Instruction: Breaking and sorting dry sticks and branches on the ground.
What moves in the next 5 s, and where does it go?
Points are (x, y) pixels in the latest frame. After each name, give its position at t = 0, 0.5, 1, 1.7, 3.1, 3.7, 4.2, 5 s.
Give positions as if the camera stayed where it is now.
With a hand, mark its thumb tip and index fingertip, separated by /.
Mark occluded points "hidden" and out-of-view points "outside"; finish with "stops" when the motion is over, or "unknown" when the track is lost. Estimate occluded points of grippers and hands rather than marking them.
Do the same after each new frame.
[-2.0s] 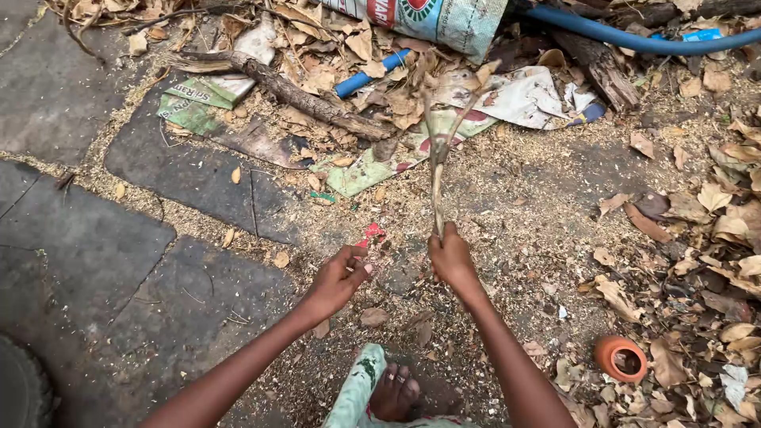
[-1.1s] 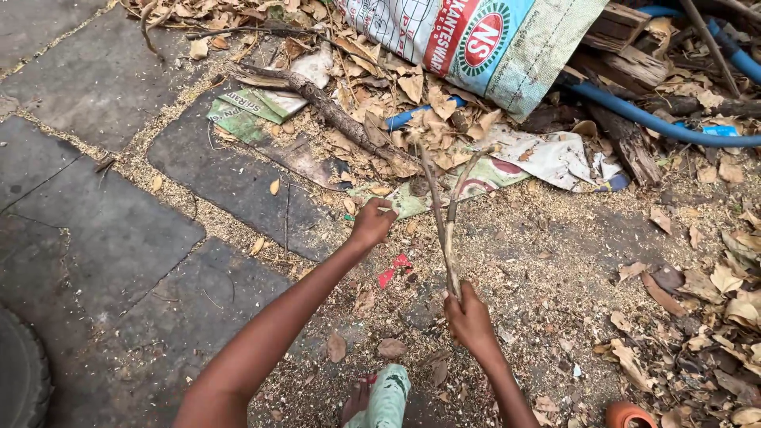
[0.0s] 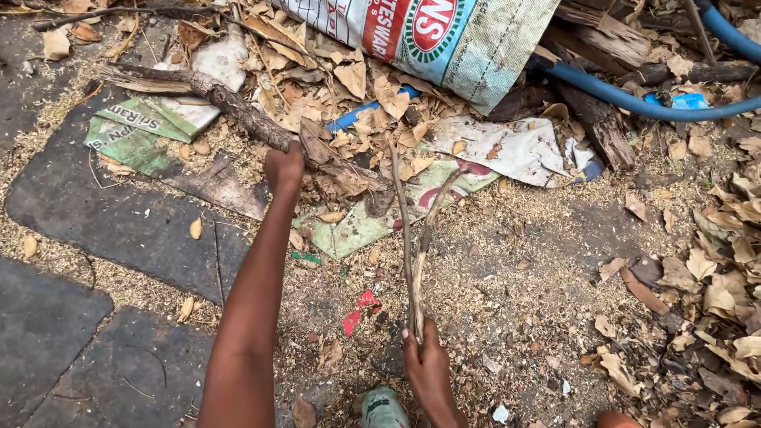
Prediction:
thick bark-covered branch: (250, 117) (231, 122) (218, 79) (263, 83) (483, 135) hidden hidden hidden
thin grey-brown stick: (407, 247) (407, 256) (365, 241) (403, 241) (411, 272) (411, 272) (409, 261) (415, 245)
pale bent stick with dark band: (420, 264) (420, 268) (382, 257) (403, 256) (416, 269) (416, 269) (415, 268) (472, 253)
left hand: (292, 142)/(293, 157) (261, 138)/(246, 148) (283, 126)/(231, 125) (309, 118)/(246, 105) (456, 200)/(426, 149) (404, 228)/(393, 190) (392, 256)/(387, 263) (415, 268)/(409, 272)
right hand: (410, 336)/(412, 326) (410, 337)/(414, 329) (396, 344)/(399, 330) (403, 334)/(406, 318) (482, 283)/(517, 256) (554, 145)/(562, 124) (429, 334)/(430, 329) (478, 298)/(478, 277)

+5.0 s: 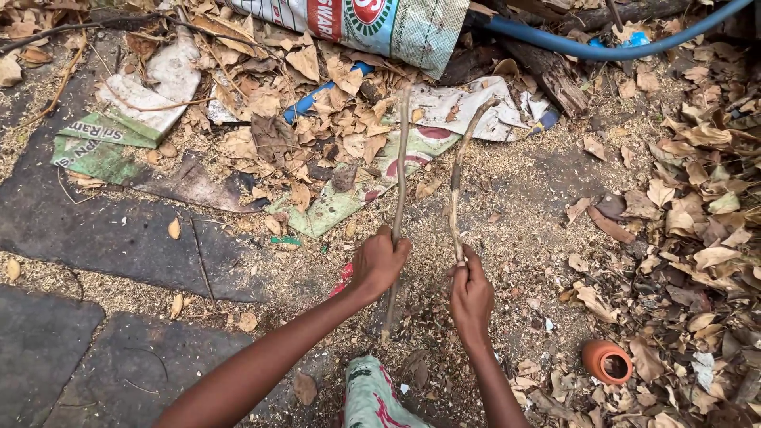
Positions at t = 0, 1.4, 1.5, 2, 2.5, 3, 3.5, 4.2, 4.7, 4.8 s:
thin grey-brown stick: (397, 224) (318, 183) (317, 182) (307, 174) (299, 170) (315, 181) (314, 178) (310, 174) (305, 174) (304, 170)
pale bent stick with dark band: (453, 224) (404, 196) (393, 195) (384, 207) (370, 216) (408, 179) (414, 168) (391, 198) (399, 208) (366, 234)
pile of dry brown leaves: (307, 143) (307, 143) (307, 143) (305, 139) (303, 139) (294, 139) (294, 139) (295, 140) (295, 148) (293, 149)
left hand: (401, 246)/(396, 251) (315, 204)/(322, 204) (314, 204)/(321, 205) (306, 196)/(312, 196) (301, 193)/(307, 194) (311, 202)/(317, 202) (309, 202)/(315, 202) (304, 198)/(311, 199) (300, 196)/(306, 196) (299, 196)/(305, 196)
right hand: (465, 267)/(464, 247) (406, 221)/(396, 215) (398, 221)/(387, 220) (393, 238)/(377, 239) (387, 252)/(374, 253) (417, 195)/(402, 198) (414, 176)/(395, 178) (392, 211)/(372, 219) (401, 231)/(383, 242) (377, 265)/(360, 278)

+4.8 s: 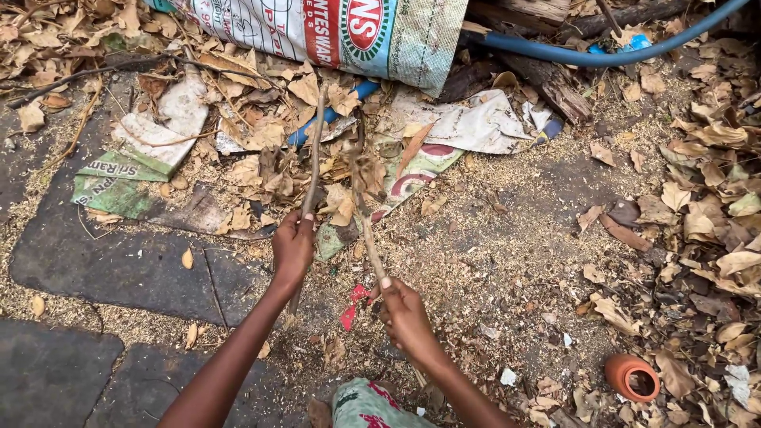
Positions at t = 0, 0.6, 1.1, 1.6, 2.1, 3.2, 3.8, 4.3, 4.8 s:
thin grey-brown stick: (312, 195) (300, 195) (304, 194) (315, 199) (315, 205) (364, 265) (286, 269) (305, 253) (218, 274)
pale bent stick with dark band: (373, 256) (382, 278) (404, 263) (437, 244) (379, 288) (378, 311) (436, 286) (427, 291) (438, 291)
pile of dry brown leaves: (300, 176) (287, 188) (286, 190) (288, 194) (283, 203) (262, 215) (244, 209) (243, 203) (218, 195)
left hand: (308, 220)/(315, 219) (301, 219)/(307, 218) (304, 217)/(311, 218) (313, 222)/(321, 223) (312, 231)/(318, 233) (350, 292)/(353, 277) (264, 302)/(270, 278) (293, 285)/(297, 262) (212, 308)/(214, 280)
right hand: (387, 285)/(371, 299) (403, 301)/(392, 324) (412, 278)/(403, 301) (447, 276)/(432, 292) (405, 318)/(400, 317) (416, 347)/(410, 328) (460, 334)/(461, 315) (454, 339)/(455, 322) (461, 339)/(462, 322)

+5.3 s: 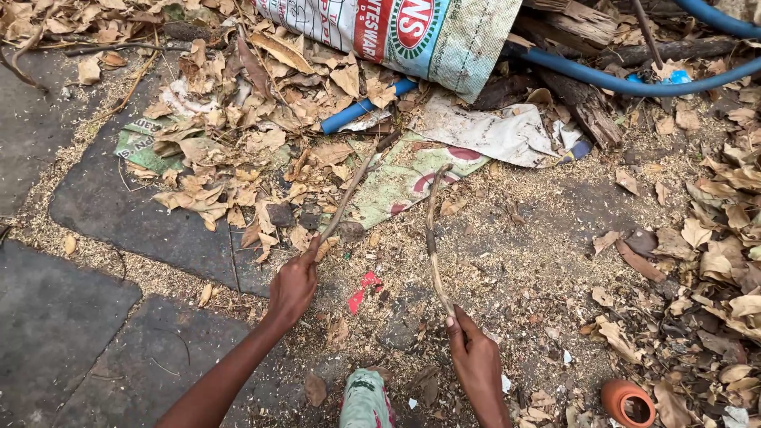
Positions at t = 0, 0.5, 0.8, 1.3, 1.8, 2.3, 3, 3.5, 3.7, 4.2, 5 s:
thin grey-brown stick: (325, 234) (187, 218) (318, 235) (224, 223) (272, 247) (317, 267) (247, 252) (296, 252) (269, 245) (273, 209) (196, 147)
pale bent stick with dark band: (436, 278) (434, 277) (432, 274) (433, 276) (428, 277) (429, 276) (430, 276) (428, 275) (430, 275) (423, 273) (419, 274)
pile of dry brown leaves: (226, 160) (214, 153) (209, 152) (194, 148) (204, 154) (200, 155) (197, 160) (187, 150) (188, 151) (187, 148) (184, 136)
left hand: (309, 261)/(317, 239) (188, 251)/(182, 230) (300, 269)/(304, 249) (219, 266)/(217, 269) (265, 273)/(262, 276) (299, 303)/(298, 307) (237, 285)/(236, 295) (280, 280)/(277, 289) (255, 277)/(245, 285) (271, 230)/(269, 240) (211, 163)/(217, 180)

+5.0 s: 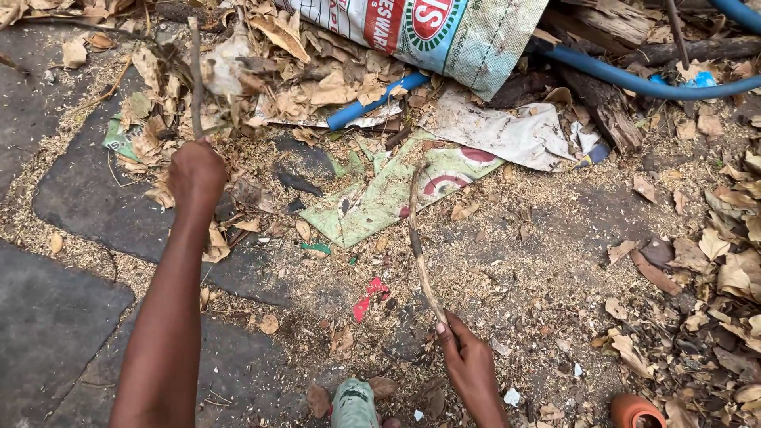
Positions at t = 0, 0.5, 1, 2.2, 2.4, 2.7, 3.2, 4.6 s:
thin grey-brown stick: (197, 131) (350, 127) (216, 101) (289, 150) (299, 151) (335, 161) (348, 169) (352, 247)
pale bent stick with dark band: (423, 276) (423, 278) (421, 276) (394, 266) (409, 252) (404, 253) (419, 265) (424, 338)
pile of dry brown leaves: (184, 119) (200, 124) (202, 113) (203, 110) (216, 118) stops
left hand: (212, 148)/(218, 166) (351, 132)/(342, 148) (226, 119)/(229, 138) (295, 160)/(294, 173) (302, 170)/(304, 181) (336, 177)/(342, 188) (344, 191)/(353, 197) (351, 261)/(347, 278)
right hand: (444, 331)/(446, 317) (444, 334)/(445, 320) (440, 332)/(444, 318) (424, 330)/(424, 313) (430, 310)/(431, 290) (430, 305)/(425, 292) (445, 322)/(441, 309) (443, 398)/(441, 378)

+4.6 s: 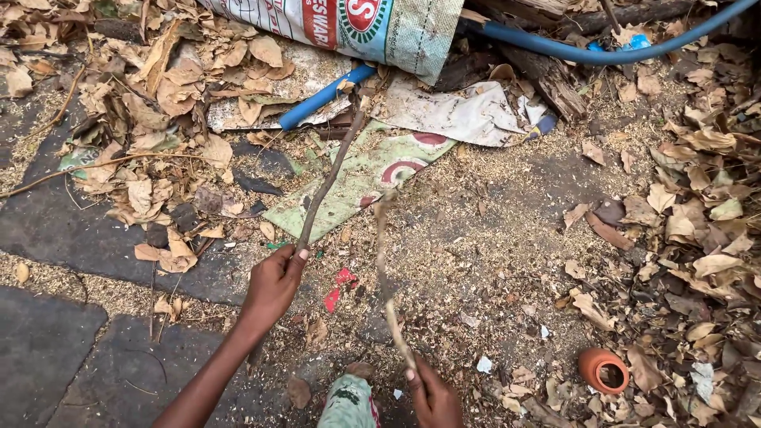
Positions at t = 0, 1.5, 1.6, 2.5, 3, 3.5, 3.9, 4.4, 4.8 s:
thin grey-brown stick: (304, 238) (252, 187) (241, 175) outside outside outside hidden hidden hidden
pale bent stick with dark band: (392, 319) (302, 227) (300, 220) (129, 246) outside outside outside hidden hidden
left hand: (304, 251)/(304, 269) (287, 226)/(292, 223) (278, 221)/(281, 216) unknown
right hand: (414, 372)/(412, 355) (315, 268)/(307, 260) (308, 264)/(302, 255) (105, 293)/(147, 248) outside outside outside unknown

